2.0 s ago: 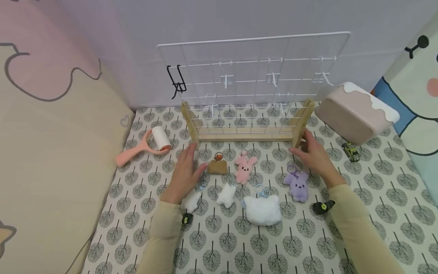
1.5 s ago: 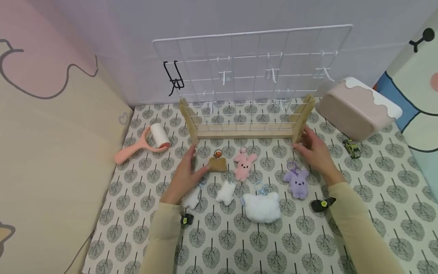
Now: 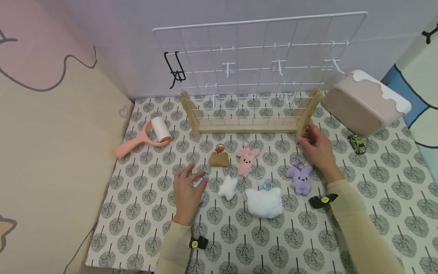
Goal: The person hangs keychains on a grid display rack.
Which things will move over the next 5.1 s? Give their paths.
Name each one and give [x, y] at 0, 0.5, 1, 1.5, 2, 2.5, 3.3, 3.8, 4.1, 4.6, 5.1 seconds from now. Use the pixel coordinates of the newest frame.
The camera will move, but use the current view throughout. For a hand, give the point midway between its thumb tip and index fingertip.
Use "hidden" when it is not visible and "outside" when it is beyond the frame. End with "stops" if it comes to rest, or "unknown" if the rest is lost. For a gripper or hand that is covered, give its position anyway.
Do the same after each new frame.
small white plush keychain: hidden hidden hidden hidden hidden hidden hidden hidden hidden [197, 177] [194, 139]
left hand: [205, 177] [206, 178] [205, 176] [204, 175] [205, 177] [204, 176] [205, 173] [204, 173] [203, 171] [197, 158] [183, 132]

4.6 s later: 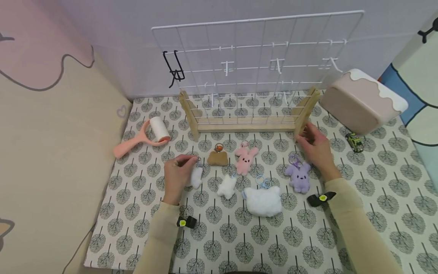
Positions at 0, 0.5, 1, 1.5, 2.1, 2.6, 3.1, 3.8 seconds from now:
small white plush keychain: [196, 177] [193, 138] [187, 118] [180, 109] [184, 106] [187, 98] stops
left hand: [196, 157] [182, 131] [170, 105] [162, 89] [168, 91] [180, 115] [199, 135] [213, 142]

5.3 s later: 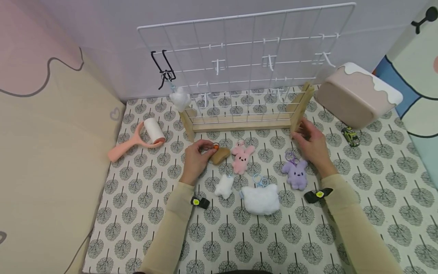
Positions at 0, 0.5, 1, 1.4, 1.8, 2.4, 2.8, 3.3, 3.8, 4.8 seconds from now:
brown plush keychain: [220, 155] [220, 156] [214, 138] [210, 128] [208, 118] [210, 114] [210, 118] stops
left hand: [214, 147] [211, 144] [208, 132] [200, 119] [197, 107] [198, 111] [199, 125] [212, 145] [226, 161] [229, 173]

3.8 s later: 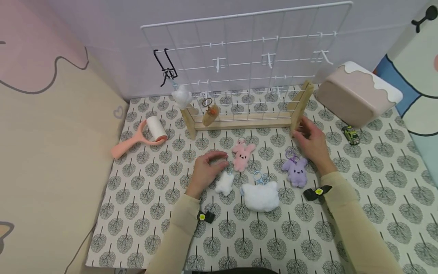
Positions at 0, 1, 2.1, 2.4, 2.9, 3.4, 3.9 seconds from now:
small white plush keychain: [224, 183] [224, 185] [227, 169] [225, 137] [218, 114] [220, 97] [221, 95]
left hand: [227, 159] [230, 170] [224, 155] [220, 134] [213, 101] [213, 75] [213, 74]

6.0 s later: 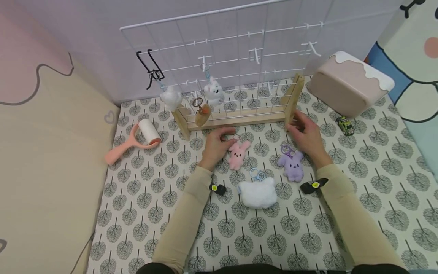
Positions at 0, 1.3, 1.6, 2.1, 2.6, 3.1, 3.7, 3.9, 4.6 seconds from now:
pink bunny keychain: [237, 155] [238, 157] [238, 157] [238, 156] [238, 157] [238, 150] [244, 124] [244, 123] [255, 100]
left hand: [235, 135] [238, 135] [241, 136] [239, 134] [236, 132] [235, 123] [237, 103] [238, 96] [254, 66]

